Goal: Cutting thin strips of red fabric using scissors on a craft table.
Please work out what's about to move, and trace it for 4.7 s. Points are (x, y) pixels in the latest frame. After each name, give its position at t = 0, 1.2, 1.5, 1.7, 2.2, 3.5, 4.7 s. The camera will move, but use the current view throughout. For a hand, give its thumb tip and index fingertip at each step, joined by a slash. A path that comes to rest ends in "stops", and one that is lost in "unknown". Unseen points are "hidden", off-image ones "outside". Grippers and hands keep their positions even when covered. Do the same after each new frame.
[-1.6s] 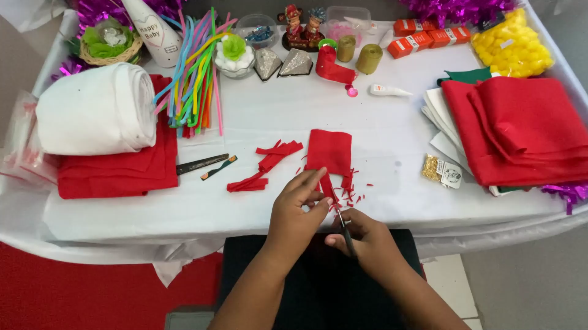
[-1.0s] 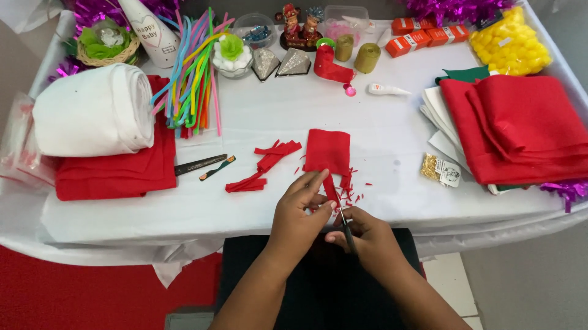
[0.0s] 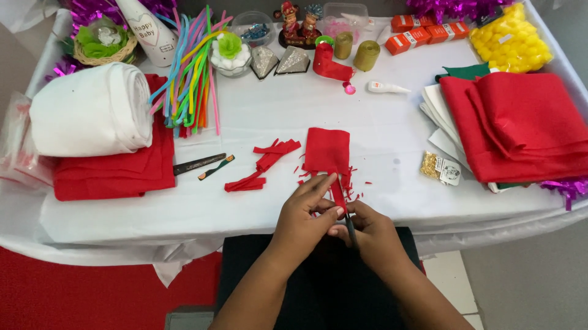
black-handled scissors: (349, 223) (347, 225) (348, 225) (348, 224) (357, 208) (345, 230) (345, 226)
thin red fabric strip: (338, 195) (336, 199) (336, 200) (337, 198) (328, 195) stops
left hand: (339, 210)/(336, 174) (334, 202)/(334, 173) (335, 205)/(336, 174) (336, 207)/(336, 173) (325, 199)/(323, 171) (325, 202)/(328, 172) (327, 206)/(329, 174)
right hand: (329, 230)/(339, 222) (325, 229)/(336, 225) (326, 228)/(335, 221) (326, 227)/(335, 220) (340, 218)/(343, 210) (327, 239)/(337, 232) (329, 237)/(338, 230)

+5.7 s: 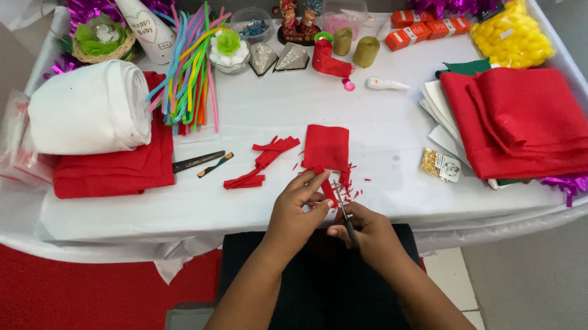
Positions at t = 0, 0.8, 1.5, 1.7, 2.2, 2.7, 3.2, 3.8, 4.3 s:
black-handled scissors: (346, 219) (346, 223) (386, 196) (379, 191) (374, 200) (363, 205) (346, 226) stops
thin red fabric strip: (328, 191) (331, 194) (336, 208) (345, 222) (334, 192) (327, 188) (319, 182) (324, 185) (324, 185)
left hand: (328, 202)/(329, 171) (332, 206)/(333, 173) (333, 229)/(313, 161) (338, 241)/(332, 171) (316, 190)/(309, 166) (324, 194)/(319, 165) (324, 198)/(313, 161) (327, 201)/(318, 162) (328, 200)/(318, 163)
right hand: (329, 231)/(338, 224) (328, 232)/(337, 226) (349, 208)/(369, 187) (348, 206)/(368, 183) (342, 209)/(361, 189) (336, 213)/(348, 193) (330, 238)/(338, 230) stops

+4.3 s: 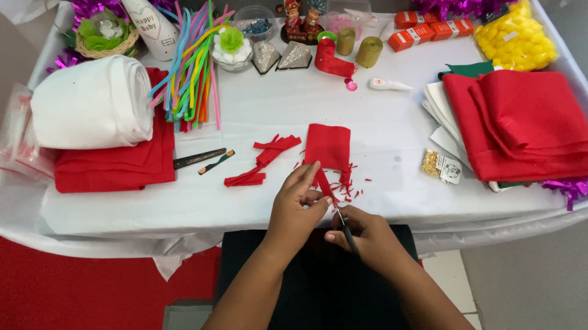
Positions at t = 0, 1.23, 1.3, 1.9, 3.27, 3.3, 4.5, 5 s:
thin red fabric strip: (324, 184) (335, 192) (335, 192) (322, 184) (338, 191) stops
left hand: (328, 200)/(319, 161) (336, 209)/(332, 170) (338, 210)/(334, 171) (325, 201)/(317, 162) (340, 210)/(336, 171) stops
right hand: (325, 236)/(336, 230) (330, 230)/(337, 223) (330, 229)/(339, 224) (339, 242)/(344, 238) (332, 226)/(337, 222) stops

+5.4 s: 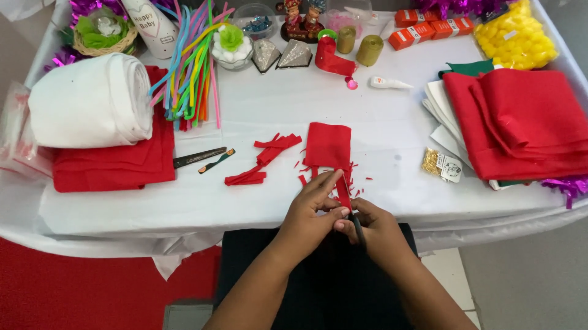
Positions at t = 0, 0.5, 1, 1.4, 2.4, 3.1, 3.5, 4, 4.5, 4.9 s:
black-handled scissors: (355, 218) (354, 217) (363, 214) (356, 218) (356, 220) (356, 218) (355, 217) (390, 191) (389, 189) (382, 190)
thin red fabric strip: (343, 192) (343, 192) (335, 188) (343, 193) (344, 194) (344, 193) (344, 192) (332, 189) (350, 215) (337, 198)
left hand: (347, 214)/(341, 168) (346, 212)/(339, 168) (339, 210)/(331, 166) (345, 213)/(338, 169) (346, 213)/(340, 169) (349, 215)/(342, 171) (346, 213)/(339, 169) (332, 210)/(310, 153) (341, 234)/(336, 171) (317, 195)/(315, 161)
right hand: (335, 221)/(339, 215) (335, 222)/(338, 215) (339, 221)/(344, 212) (338, 222)/(342, 217) (338, 221)/(344, 217) (337, 223)/(340, 216) (335, 222)/(338, 215) (361, 199)/(373, 185) (358, 196)/(381, 173) (352, 203)/(371, 178)

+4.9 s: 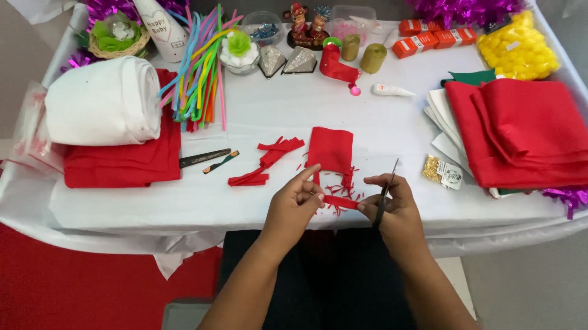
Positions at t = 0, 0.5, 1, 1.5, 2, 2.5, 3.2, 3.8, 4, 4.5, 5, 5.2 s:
black-handled scissors: (385, 194) (388, 197) (382, 204) (365, 207) (411, 180) (409, 180) (405, 182) (402, 177) (399, 179) (403, 179) (400, 182) (400, 184)
thin red fabric strip: (341, 202) (339, 192) (332, 194) (311, 180) (250, 170) hidden hidden hidden hidden hidden hidden hidden
red fabric square: (330, 150) (330, 150) (330, 150) (330, 150) (330, 150) (330, 150) (340, 146) (338, 151) (338, 151) (338, 151) (342, 150) (351, 142)
left hand: (321, 198)/(319, 164) (318, 191)/(313, 179) (329, 194)/(328, 176) (312, 190)/(304, 159) (239, 167)/(236, 138) (248, 163)/(259, 143) (316, 153)/(329, 144) (250, 179)/(247, 169) (254, 178)/(251, 172) (247, 177)/(247, 173) (328, 147)/(325, 165) (340, 144)/(336, 158)
right hand: (356, 207)/(374, 182) (356, 203)/(380, 184) (349, 210)/(373, 189) (353, 216)/(353, 199) (402, 183)/(409, 168) (398, 186)/(405, 170) (392, 189)/(400, 174) (376, 188)/(396, 168) (374, 189)/(393, 170) stops

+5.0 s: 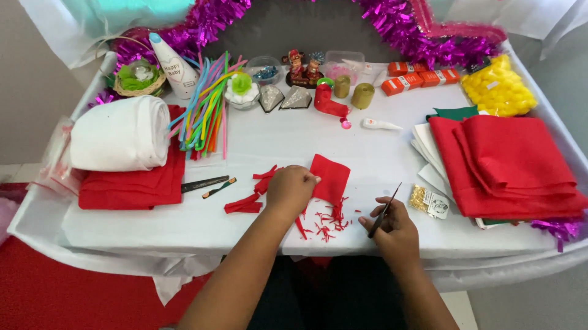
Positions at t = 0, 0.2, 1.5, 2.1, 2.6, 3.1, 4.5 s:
black-handled scissors: (384, 211) (384, 213) (371, 215) (354, 233) (374, 220) (381, 218) (385, 219)
red fabric square: (330, 179) (337, 171) (328, 233) (318, 258) (335, 229) (341, 225) (346, 226)
left hand: (316, 176)/(314, 192) (326, 173)/(322, 186) (293, 214)/(296, 214) (307, 244)/(312, 244) (305, 221)/(310, 216) (310, 224)/(314, 224) (314, 227)/(311, 211)
right hand: (361, 220)/(376, 203) (362, 220)/(377, 203) (345, 229)/(365, 206) (330, 243)/(341, 218) (348, 228)/(371, 208) (353, 225)/(379, 208) (359, 223)/(385, 208)

